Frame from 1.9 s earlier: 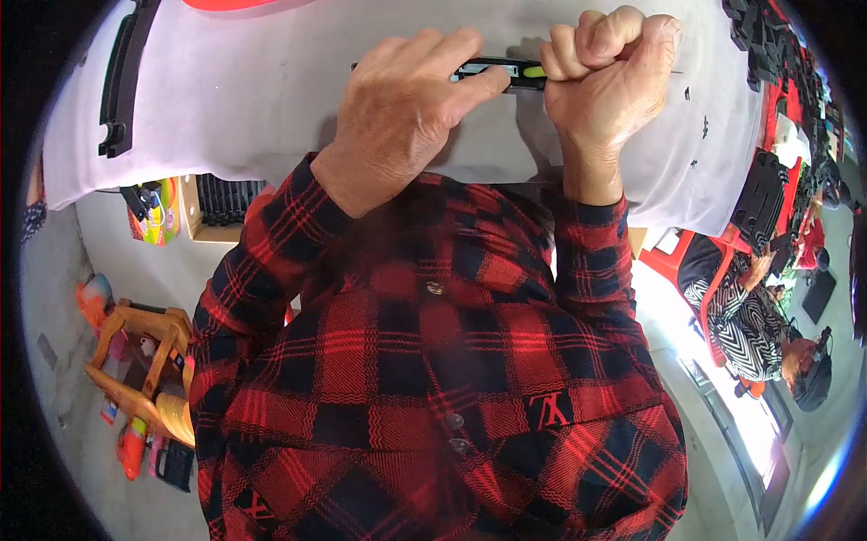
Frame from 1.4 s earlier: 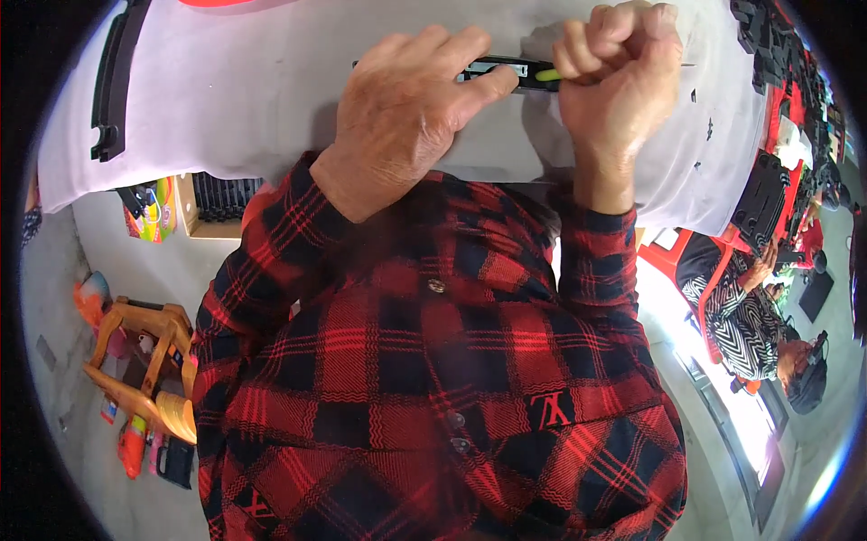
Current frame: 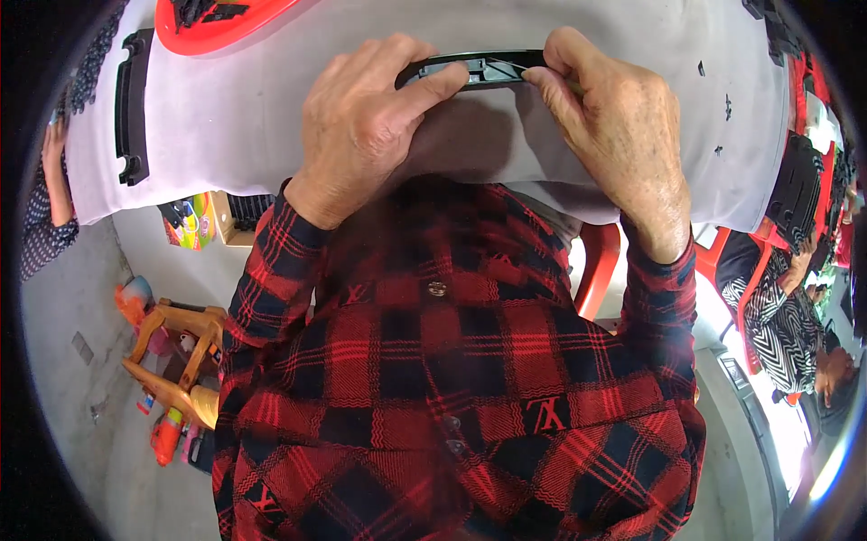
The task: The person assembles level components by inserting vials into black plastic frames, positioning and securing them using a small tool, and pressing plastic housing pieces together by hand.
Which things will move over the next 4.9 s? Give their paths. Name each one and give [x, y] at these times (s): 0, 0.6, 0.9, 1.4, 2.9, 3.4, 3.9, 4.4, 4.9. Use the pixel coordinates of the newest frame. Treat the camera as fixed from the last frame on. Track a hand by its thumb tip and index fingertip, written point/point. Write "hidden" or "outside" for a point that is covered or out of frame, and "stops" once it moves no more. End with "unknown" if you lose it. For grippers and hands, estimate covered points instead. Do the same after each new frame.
right hand: [534, 73]/[560, 74] [533, 71]/[579, 81] [535, 65]/[582, 75] [532, 64]/[580, 77] [539, 59]/[585, 73] [535, 50]/[586, 78] [523, 56]/[574, 71] [522, 54]/[575, 71] [530, 57]/[579, 70]

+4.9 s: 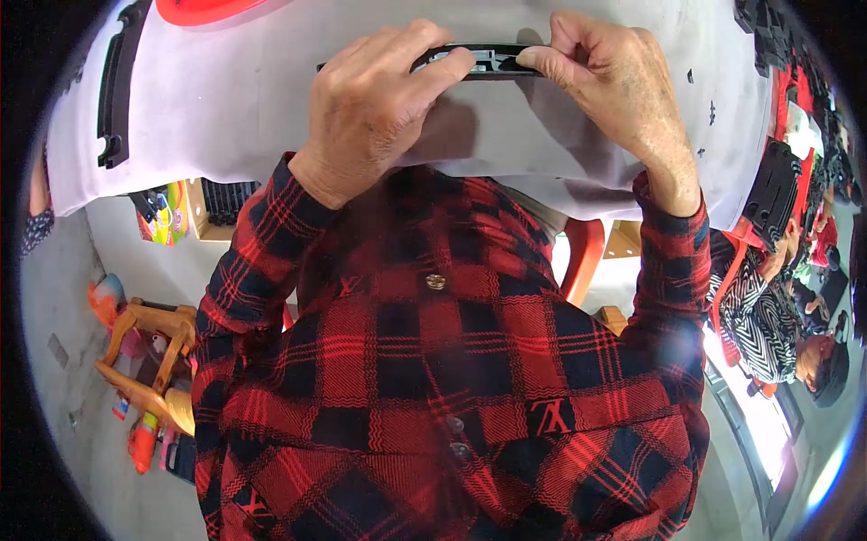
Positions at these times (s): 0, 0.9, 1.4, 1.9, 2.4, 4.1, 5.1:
green-handled metal pick tool: hidden hidden hidden hidden hidden [574, 17] [606, 44]
left hand: [433, 73]/[460, 62] [426, 71]/[456, 60] [427, 72]/[458, 60] [431, 73]/[459, 63] [435, 75]/[464, 60] [448, 80]/[476, 63] [442, 81]/[479, 62]
right hand: [533, 52]/[580, 68] [531, 50]/[584, 70] [531, 49]/[583, 69] [528, 49]/[578, 69] [525, 51]/[578, 69] outside/[620, 24] outside/[577, 5]

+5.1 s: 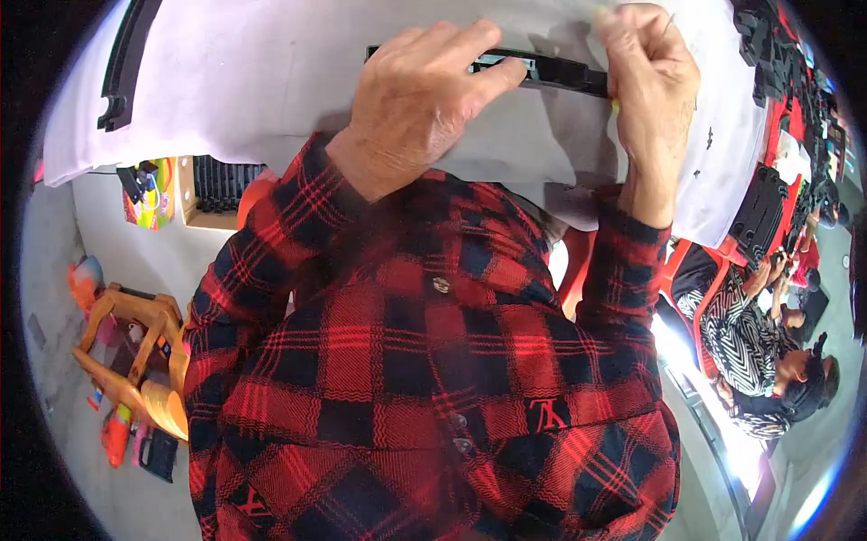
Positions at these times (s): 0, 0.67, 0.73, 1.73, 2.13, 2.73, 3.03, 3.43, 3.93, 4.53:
green-handled metal pick tool: [631, 70] [582, 51] [581, 51] [664, 78] [629, 57] [604, 61] [603, 61] [591, 62] [611, 58] [605, 59]
left hand: [474, 84]/[511, 70] [474, 80]/[512, 64] [473, 81]/[511, 64] [502, 67]/[525, 60] [464, 79]/[511, 68] [501, 74]/[529, 66] [502, 86]/[537, 80] [463, 84]/[516, 71] [487, 78]/[528, 65] [472, 77]/[523, 66]
right hand: [619, 25]/[611, 32] [546, 64]/[549, 46] [545, 61]/[553, 52] [660, 10]/[619, 45] outside/[611, 1] [691, 17]/[618, 57] [681, 9]/[603, 59] [629, 2]/[554, 57] [695, 28]/[639, 60] [680, 12]/[621, 51]

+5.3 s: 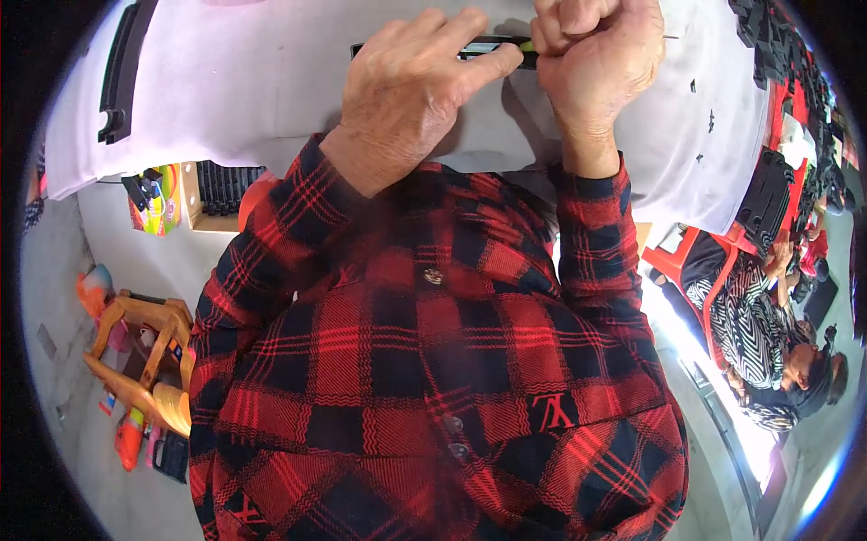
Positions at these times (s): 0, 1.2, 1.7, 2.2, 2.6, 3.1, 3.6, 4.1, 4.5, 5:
long black plastic frame: [481, 50] [484, 52] [482, 46] [517, 46] [500, 51] [489, 50] [479, 46] [477, 54] stops
green-handled metal pick tool: [593, 42] [657, 68] [650, 101] [643, 131] [636, 152] [668, 104] [611, 51] [602, 48] [606, 58] [595, 56]
left hand: [486, 64]/[526, 51] [456, 69]/[496, 44] [394, 65]/outside [540, 53]/outside [491, 54]/[510, 13] [483, 80]/[529, 37] [489, 76]/[532, 48] [482, 87]/[528, 57] [484, 89]/[524, 59] [480, 98]/[516, 71]
right hand: outside/[598, 34] [702, 50]/[637, 59] [548, 85]/[563, 56] [490, 113]/[540, 105] [635, 82]/[582, 108] [740, 79]/[683, 51] [691, 1]/[632, 46] outside/[604, 22] [688, 17]/[618, 34] [673, 3]/[609, 46]

